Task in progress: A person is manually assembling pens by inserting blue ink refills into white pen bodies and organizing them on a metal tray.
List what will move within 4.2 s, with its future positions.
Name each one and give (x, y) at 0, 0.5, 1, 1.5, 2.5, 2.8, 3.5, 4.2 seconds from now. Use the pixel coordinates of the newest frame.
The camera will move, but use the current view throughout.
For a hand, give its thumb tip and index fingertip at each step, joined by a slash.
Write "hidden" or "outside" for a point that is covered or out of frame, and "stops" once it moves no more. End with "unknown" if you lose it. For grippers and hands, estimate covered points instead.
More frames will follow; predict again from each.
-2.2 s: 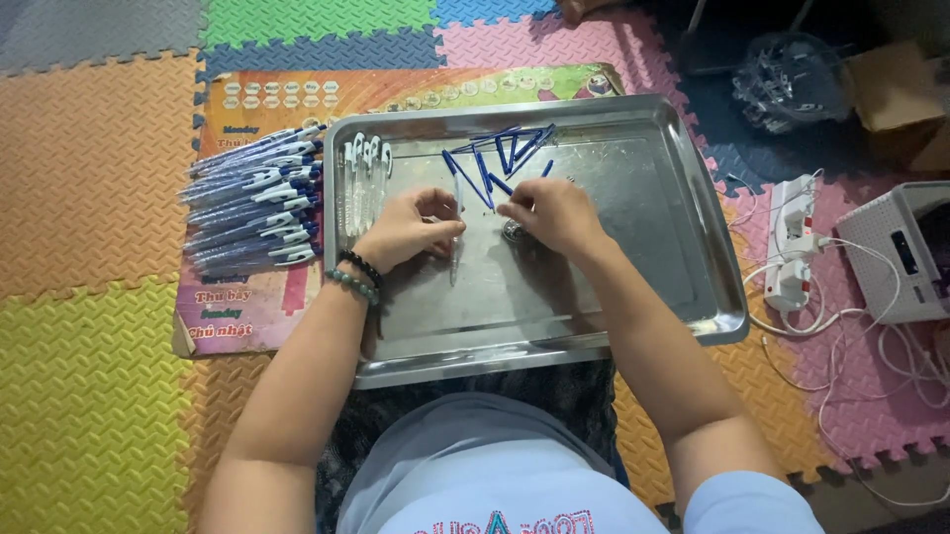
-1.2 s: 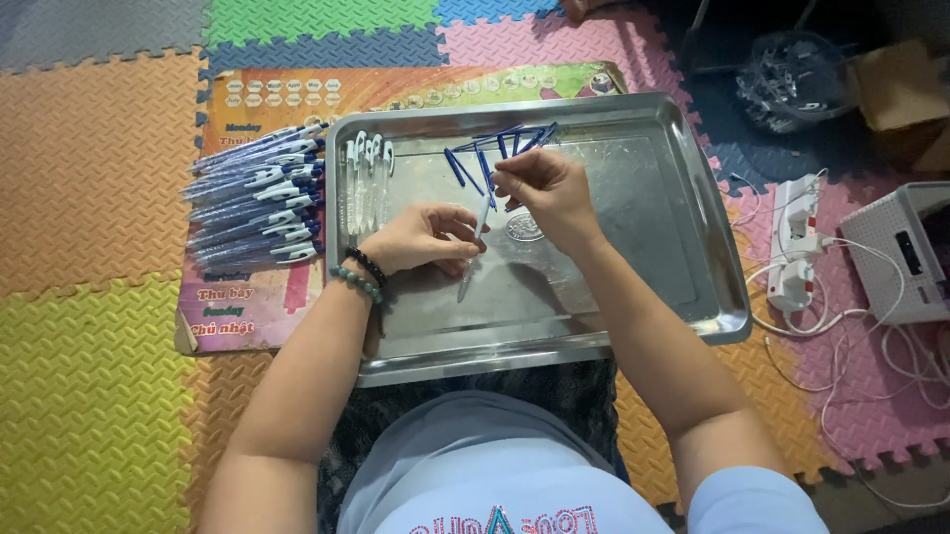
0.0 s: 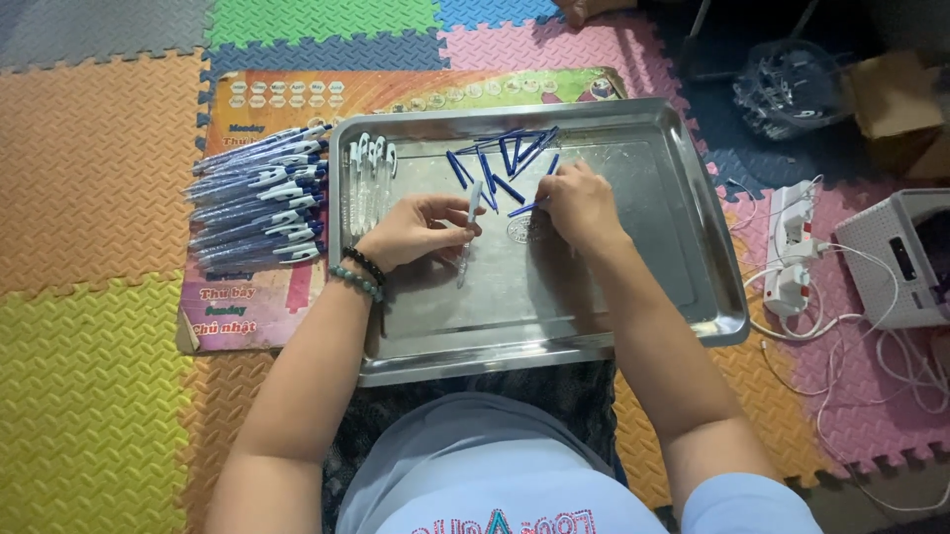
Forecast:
clear pen body with white clip: (468, 234) (470, 235) (475, 247) (478, 256) (476, 248) (472, 243) (471, 245) (476, 252)
thin blue ink refill: (528, 208) (523, 217) (519, 166) (526, 161) hidden hidden hidden hidden
left hand: (469, 238)/(474, 210) (472, 239)/(476, 213) (474, 248)/(484, 223) (477, 261)/(489, 234) (475, 249)/(485, 222) (472, 246)/(481, 213) (469, 249)/(482, 189) (473, 257)/(490, 214)
right hand: (544, 198)/(544, 198) (532, 208)/(531, 208) (526, 160)/(547, 117) (533, 151)/(558, 106) (521, 188)/(520, 182) (523, 186)/(521, 180) (523, 180)/(519, 175) (513, 175)/(518, 161)

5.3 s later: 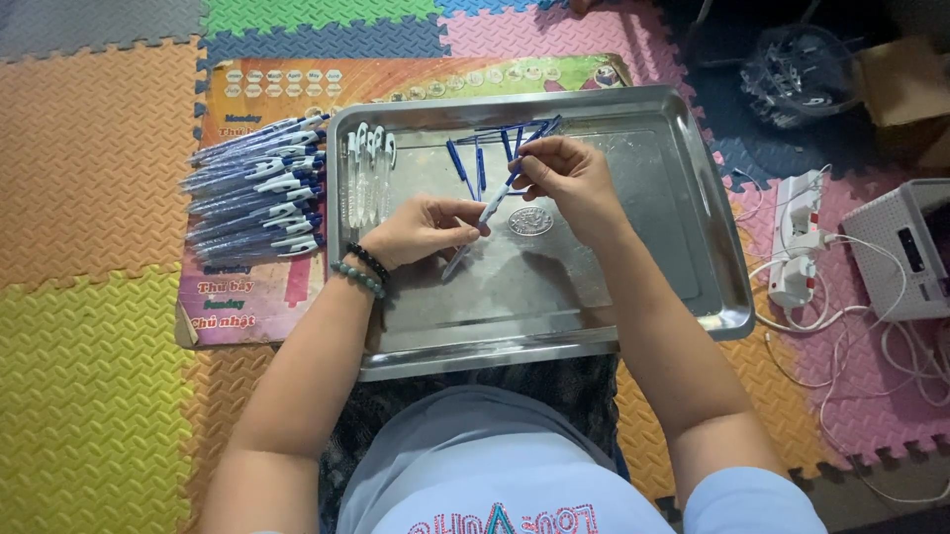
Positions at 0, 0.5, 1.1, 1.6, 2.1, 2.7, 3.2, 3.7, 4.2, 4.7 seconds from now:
clear pen body with white clip: (472, 237) (474, 229) (473, 224) (472, 229) (473, 228) (320, 131) (255, 145) hidden hidden hidden
clear pen body with white clip: (373, 171) (373, 171) (373, 171) (373, 171) (373, 171) (373, 171) (373, 171) (376, 188) (379, 205) (382, 220)
left hand: (473, 240)/(484, 207) (473, 235)/(483, 206) (473, 232)/(483, 204) (472, 233)/(483, 206) (471, 233)/(482, 206) (341, 141)/(353, 108) (271, 165)/(265, 141) (357, 155)/(369, 146) (385, 183)/(380, 176) (423, 192)/(414, 181)
right hand: (525, 159)/(523, 150) (516, 169)/(515, 159) (514, 174)/(513, 174) (510, 180)/(507, 180) (511, 178)/(515, 186) (525, 169)/(521, 163) (536, 162)/(535, 158) (562, 172)/(558, 168) (590, 171)/(581, 152) (556, 202)/(556, 195)

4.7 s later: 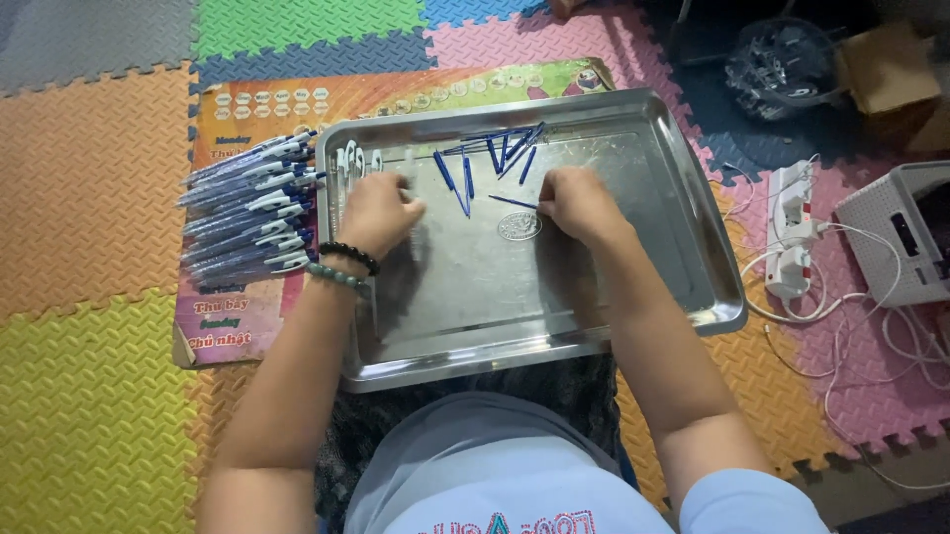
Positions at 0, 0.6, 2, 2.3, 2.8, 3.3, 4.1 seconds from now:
clear pen body with white clip: (371, 234) (480, 241) (462, 218) (469, 232) (477, 251) (479, 249) (472, 242)
thin blue ink refill: (518, 202) (518, 202) (499, 218) (508, 188) (531, 159) (511, 173) hidden
left hand: (413, 203)/(404, 193) (480, 246)/(482, 217) (464, 223)/(458, 196) (475, 236)/(475, 208) (479, 254)/(488, 227) (481, 255)/(488, 226) (477, 242)/(482, 213)
right hand: (546, 207)/(545, 200) (503, 166)/(511, 158) (514, 221)/(510, 213) (520, 167)/(526, 157) (553, 137)/(564, 108) (508, 169)/(517, 135) (504, 170)/(500, 162)

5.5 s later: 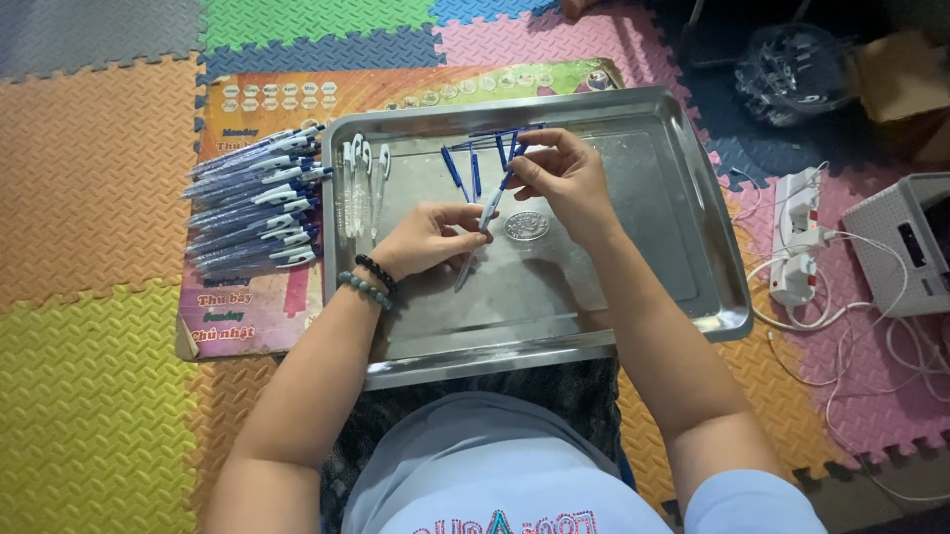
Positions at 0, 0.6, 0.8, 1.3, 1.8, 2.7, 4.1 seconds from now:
clear pen body with white clip: (477, 242) (478, 240) (478, 243) (479, 240) (479, 238) (476, 236) (249, 158)
left hand: (481, 243)/(486, 213) (480, 245)/(486, 215) (481, 246)/(488, 214) (482, 246)/(489, 214) (480, 243)/(488, 213) (476, 232)/(486, 206) (238, 199)/(259, 177)
right hand: (514, 161)/(520, 139) (513, 161)/(523, 144) (512, 163)/(523, 144) (509, 167)/(511, 143) (508, 168)/(505, 154) (508, 175)/(502, 174) (517, 167)/(517, 165)

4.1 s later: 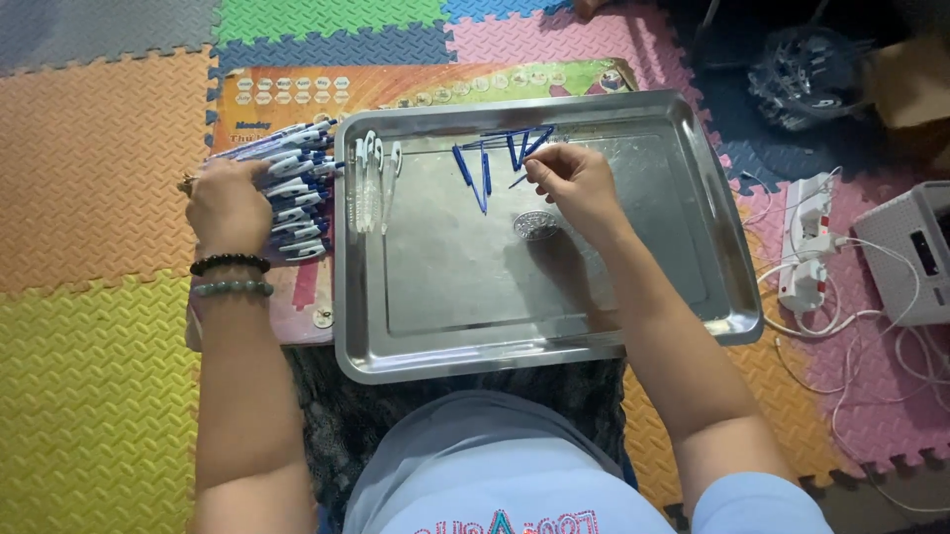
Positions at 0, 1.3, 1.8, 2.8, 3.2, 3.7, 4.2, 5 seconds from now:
clear pen body with white clip: (390, 187) (404, 186) (475, 211) (479, 228) (478, 220) (474, 220) (475, 219) (480, 240)
thin blue ink refill: (522, 178) (522, 178) (522, 178) (522, 178) (522, 178) (550, 183) (561, 162) (538, 141)
left hand: (248, 191)/(269, 169) (400, 193)/(393, 186) (482, 224)/(476, 201) (476, 239)/(485, 199) (474, 232)/(480, 189) (470, 229)/(475, 187) (473, 230)/(479, 193) (486, 237)/(494, 216)
right hand: (527, 164)/(528, 162) (584, 328)/(577, 316) (554, 202)/(552, 195) (496, 169)/(506, 161) (512, 151)/(515, 152) (549, 177)/(553, 175) (563, 176)/(559, 159) (533, 138)/(554, 85)

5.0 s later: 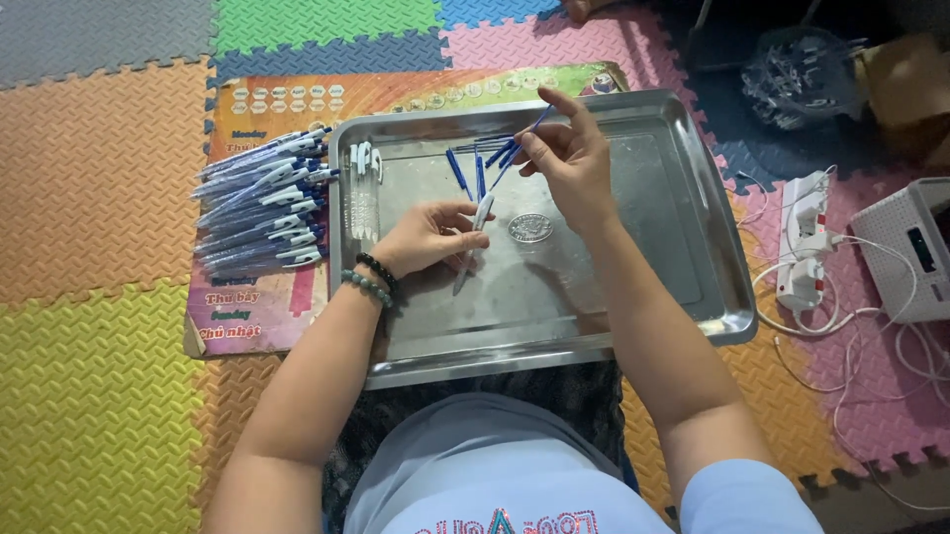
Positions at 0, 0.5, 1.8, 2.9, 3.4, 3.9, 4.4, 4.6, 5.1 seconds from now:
clear pen body with white clip: (473, 243) (473, 242) (455, 206) (466, 224) (475, 236) stops
blue pen plunger: (496, 156) (496, 156) (491, 173) (485, 182) (507, 154) (503, 158) (499, 162) stops
left hand: (481, 241)/(488, 220) (479, 243)/(484, 219) (456, 206)/(455, 169) (466, 227)/(472, 195) (473, 242)/(483, 201) (474, 243)/(484, 199) (474, 241)/(482, 196) stops
right hand: (525, 142)/(543, 91) (512, 155)/(524, 99) (489, 191)/(493, 185) (491, 168)/(491, 156) (519, 136)/(513, 118) (505, 149)/(507, 125) (499, 160)/(502, 135) (497, 162)/(495, 138) (492, 169)/(493, 151)

